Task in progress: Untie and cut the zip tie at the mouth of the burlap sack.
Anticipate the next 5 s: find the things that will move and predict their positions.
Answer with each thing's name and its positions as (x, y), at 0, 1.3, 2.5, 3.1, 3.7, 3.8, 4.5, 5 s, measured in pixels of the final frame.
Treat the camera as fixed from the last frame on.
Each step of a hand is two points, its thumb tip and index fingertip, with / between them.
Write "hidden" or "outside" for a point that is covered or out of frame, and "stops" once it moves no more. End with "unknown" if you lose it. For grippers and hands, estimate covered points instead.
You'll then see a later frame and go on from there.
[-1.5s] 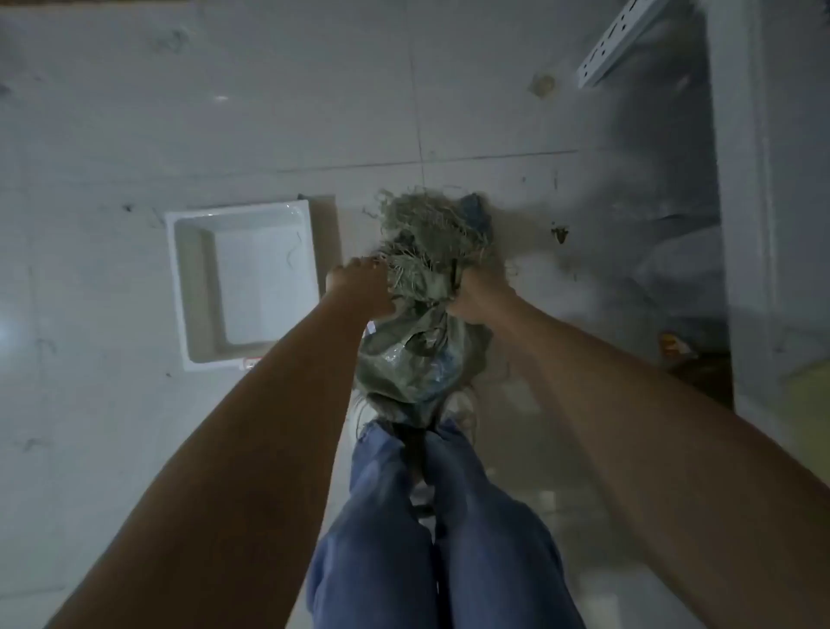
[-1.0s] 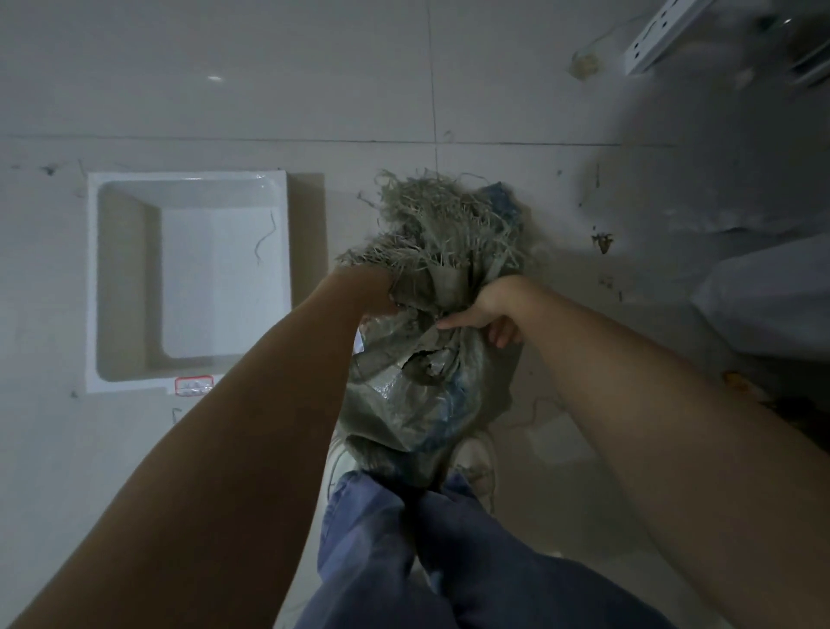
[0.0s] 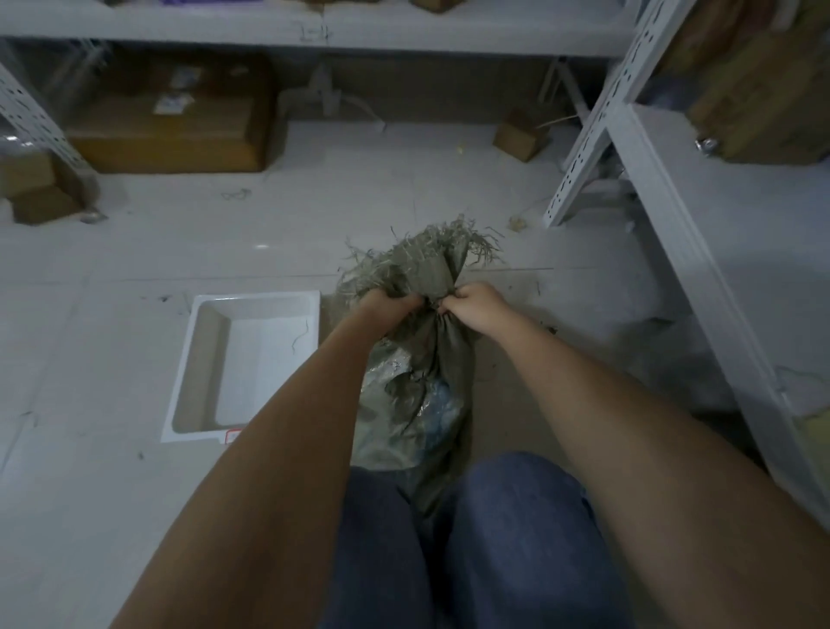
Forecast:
green woven burlap sack: (415, 363) (439, 316) (432, 281) (413, 273) (430, 293) (430, 294) (433, 287) (438, 286)
thin white zip tie: hidden (456, 239) (461, 180) (442, 188) (448, 206) (448, 208) (454, 213) (463, 208)
left hand: (430, 298)/(409, 297) (422, 192)/(434, 205) (445, 180)/(403, 178) (440, 195)/(440, 166) (441, 206)/(444, 197) (443, 211)/(443, 203) (452, 211)/(453, 208) (464, 212)/(463, 195)
right hand: (439, 300)/(439, 316) (417, 266)/(430, 240) (465, 204)/(479, 177) (442, 195)/(452, 185) (449, 202)/(452, 195) (449, 204)/(451, 202) (459, 209)/(459, 211) (467, 206)/(467, 207)

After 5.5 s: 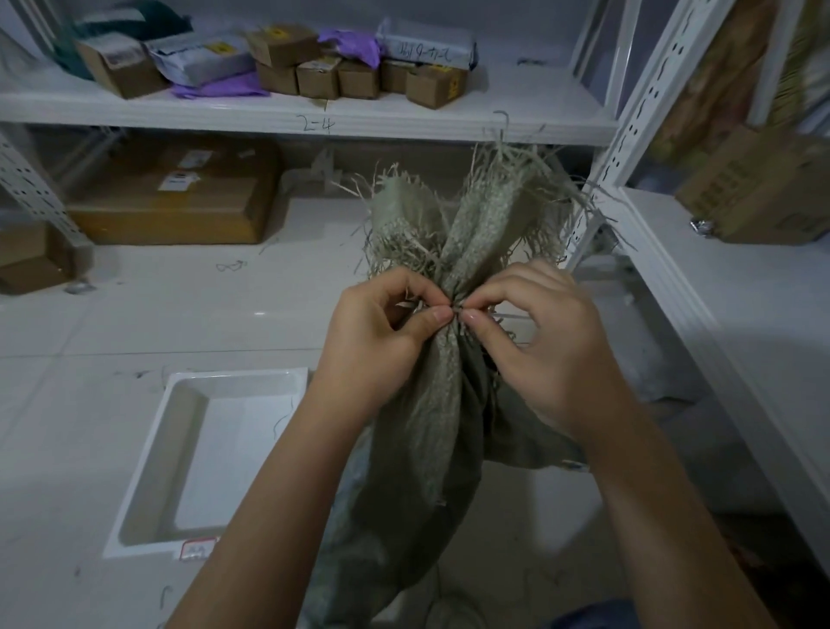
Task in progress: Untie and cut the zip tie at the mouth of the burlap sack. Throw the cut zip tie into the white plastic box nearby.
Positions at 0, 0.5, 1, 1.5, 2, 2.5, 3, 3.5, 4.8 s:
green woven burlap sack: (434, 396) (446, 397) (440, 399) (438, 399) (438, 400) (436, 390) (430, 389) (420, 424) (409, 430)
thin white zip tie: (458, 309) (467, 308) (468, 314) (466, 309) (467, 310) (466, 300) (444, 329) (423, 437) (335, 371)
left hand: (452, 308)/(451, 308) (467, 306)/(459, 305) (449, 304)/(447, 309) (456, 299)/(445, 310) (464, 302)/(446, 314) (456, 291)/(444, 303) (442, 320)/(436, 327) (421, 432)/(423, 430) (316, 353)/(317, 366)
right hand: (465, 309)/(466, 309) (470, 306)/(470, 305) (468, 315)/(473, 313) (470, 311)/(475, 309) (471, 311)/(474, 307) (474, 311)/(474, 304) (430, 325)/(436, 289) (414, 438)/(418, 420) (355, 361)/(347, 370)

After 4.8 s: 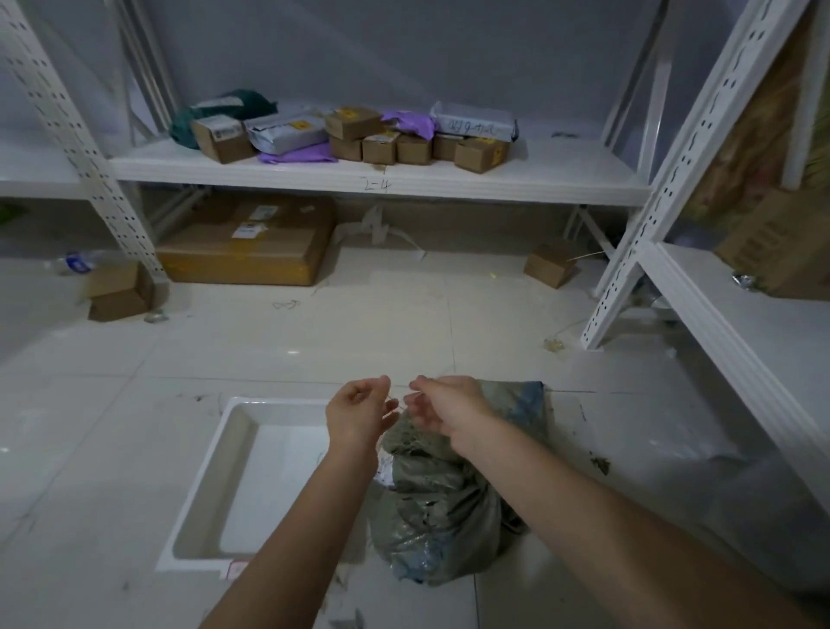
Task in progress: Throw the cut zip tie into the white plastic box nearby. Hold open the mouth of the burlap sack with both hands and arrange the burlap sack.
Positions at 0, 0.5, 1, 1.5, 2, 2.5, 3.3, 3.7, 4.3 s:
green woven burlap sack: (447, 486) (447, 486) (447, 486) (447, 486) (447, 486) (466, 480) (469, 469) (486, 433) (469, 470)
thin white zip tie: (399, 392) (312, 441) (280, 512) hidden hidden hidden hidden hidden hidden
left hand: (383, 374)/(385, 385) (301, 423)/(302, 425) (260, 513)/(265, 510) (257, 530)/(254, 525) (288, 467)/(286, 465) (464, 428)/(451, 433) (458, 421)/(455, 420) (437, 324)/(442, 312) (466, 404)/(441, 382)
right hand: (417, 384)/(411, 391) (335, 423)/(326, 425) (296, 504)/(296, 505) (299, 511)/(299, 511) (329, 441)/(333, 447) (510, 404)/(511, 412) (540, 429)/(537, 424) (564, 335)/(563, 328) (526, 418)/(527, 457)

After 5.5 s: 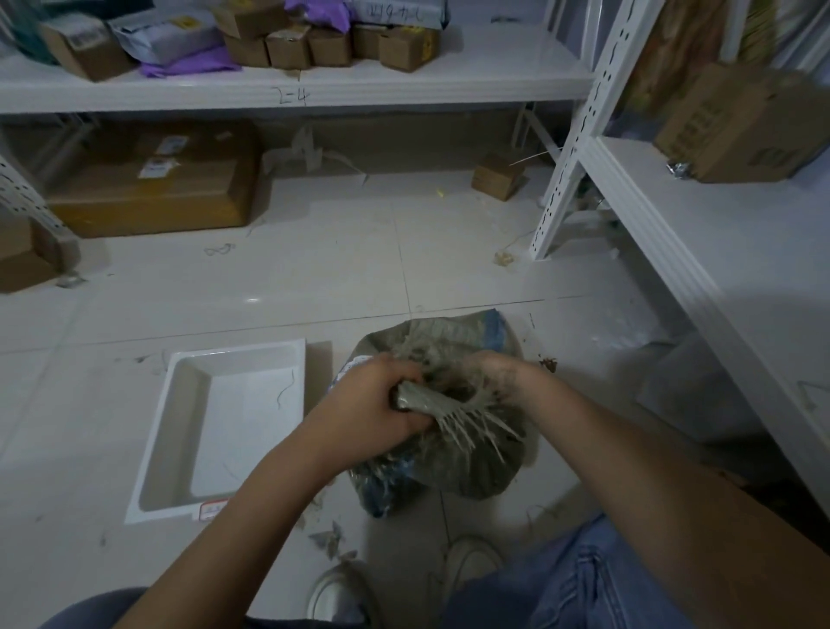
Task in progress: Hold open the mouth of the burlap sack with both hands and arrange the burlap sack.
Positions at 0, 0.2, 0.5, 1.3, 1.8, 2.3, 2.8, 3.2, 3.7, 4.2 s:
green woven burlap sack: (441, 415) (432, 410) (401, 384) (446, 392) (422, 427) (424, 430) (426, 425) (421, 443) (417, 437) (420, 452)
left hand: (435, 412)/(429, 407) (376, 350)/(372, 350) (255, 371)/(210, 364) (369, 423)/(361, 412) (373, 424)/(409, 394) (377, 423)/(382, 391) (283, 418)/(269, 415) (377, 430)/(385, 384) (306, 381)/(312, 368) (333, 371)/(340, 381)
right hand: (454, 379)/(450, 394) (457, 335)/(459, 352) (480, 290)/(479, 291) (527, 291)/(524, 313) (432, 415)/(442, 353) (461, 408)/(466, 390) (557, 383)/(552, 380) (425, 457)/(437, 402) (493, 394)/(481, 392) (526, 369)/(520, 375)

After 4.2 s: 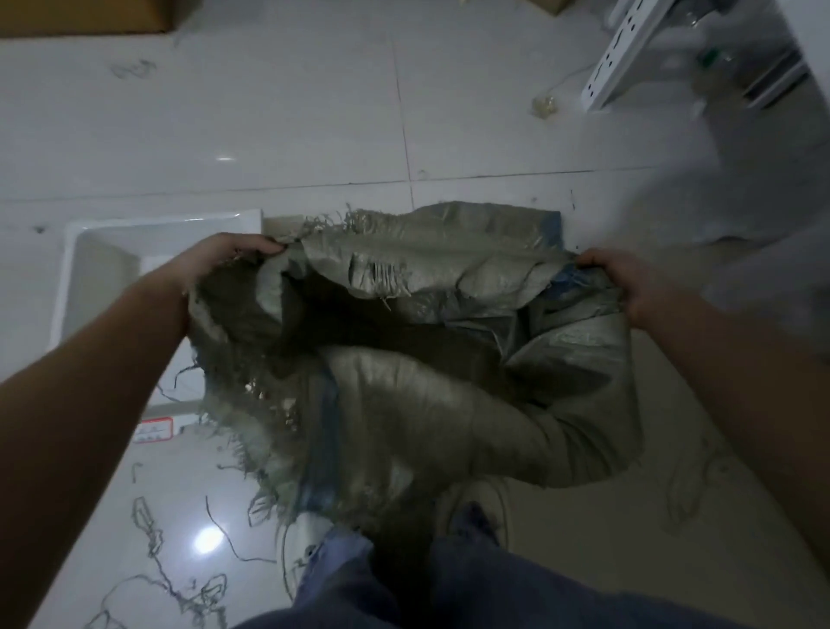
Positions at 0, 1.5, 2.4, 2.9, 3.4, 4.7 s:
green woven burlap sack: (415, 357) (406, 329) (426, 334) (408, 341) (412, 329) (422, 334)
left hand: (289, 258)/(301, 274) (334, 273)/(309, 218) (335, 229)/(340, 229) (314, 274)/(310, 242) (392, 273)/(414, 225) (333, 240)/(348, 246)
right hand: (575, 266)/(565, 276) (511, 312)/(552, 253) (524, 249)/(514, 266) (489, 296)/(557, 295) (481, 332)/(507, 274) (504, 255)/(503, 259)

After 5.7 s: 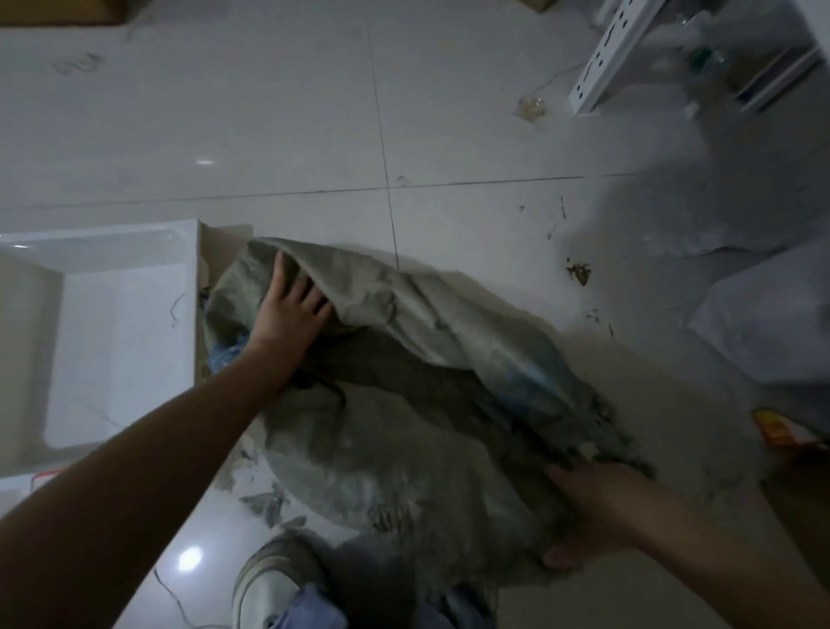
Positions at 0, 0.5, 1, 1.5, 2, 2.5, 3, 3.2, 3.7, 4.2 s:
green woven burlap sack: (409, 402) (402, 378) (397, 360) (383, 377) (409, 356) (427, 359) (407, 362) (414, 350) (404, 346) (401, 351)
left hand: (316, 332)/(345, 279) (438, 314)/(458, 259) (455, 275)/(438, 245) (368, 420)/(354, 329) (331, 431)/(330, 373) (345, 327)/(373, 262) (383, 338)/(369, 285) (401, 401)/(381, 310) (361, 396)/(364, 306) (394, 390)/(380, 316)
right hand: (545, 567)/(527, 472) (492, 332)/(573, 269) (555, 320)/(530, 329) (449, 418)/(414, 342) (521, 344)/(519, 285) (431, 475)/(434, 395) (416, 378)/(406, 320) (448, 368)/(439, 281) (453, 405)/(437, 316) (404, 391)/(416, 312)

